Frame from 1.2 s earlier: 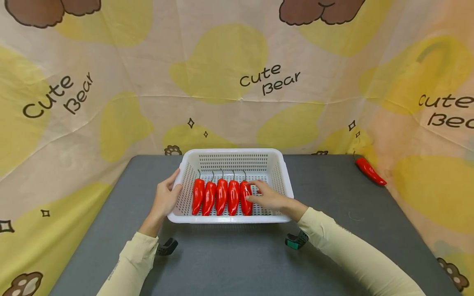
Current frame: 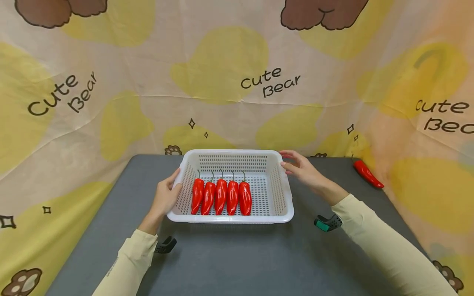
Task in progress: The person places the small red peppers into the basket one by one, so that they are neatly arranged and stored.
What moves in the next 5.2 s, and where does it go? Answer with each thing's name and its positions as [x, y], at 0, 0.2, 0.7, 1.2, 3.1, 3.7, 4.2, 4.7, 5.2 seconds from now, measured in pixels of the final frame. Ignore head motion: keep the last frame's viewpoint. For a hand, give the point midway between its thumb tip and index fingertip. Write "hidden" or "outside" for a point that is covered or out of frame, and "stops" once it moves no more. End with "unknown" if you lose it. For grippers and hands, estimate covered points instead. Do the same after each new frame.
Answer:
right hand: [278, 158] [289, 157] [317, 158] [336, 161] unknown

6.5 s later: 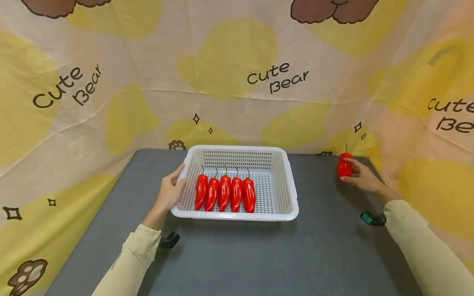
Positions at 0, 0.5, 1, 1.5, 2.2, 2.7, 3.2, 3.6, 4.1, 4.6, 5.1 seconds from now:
small red pepper: [344, 167] [336, 166] [323, 167] [314, 167] [300, 165] [291, 167] [282, 170] [258, 199] [258, 207] [256, 207] [255, 196]
right hand: [341, 169] [333, 169] [321, 170] [313, 169] [299, 170] [290, 172] [281, 177] [270, 189] [259, 197] [259, 207] [252, 195]

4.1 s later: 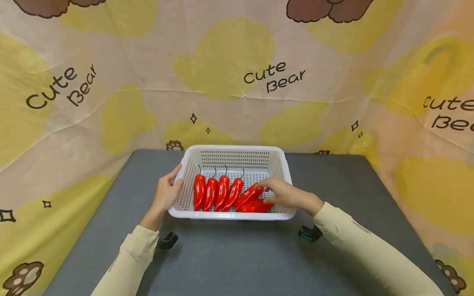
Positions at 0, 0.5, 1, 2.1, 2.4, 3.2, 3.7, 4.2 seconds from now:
small red pepper: [256, 206] [254, 207] [253, 196] [260, 192] [261, 193] [259, 192] [259, 192] hidden
right hand: [256, 197] [257, 207] [249, 195] [253, 198] [253, 197] [250, 195] [249, 195] unknown

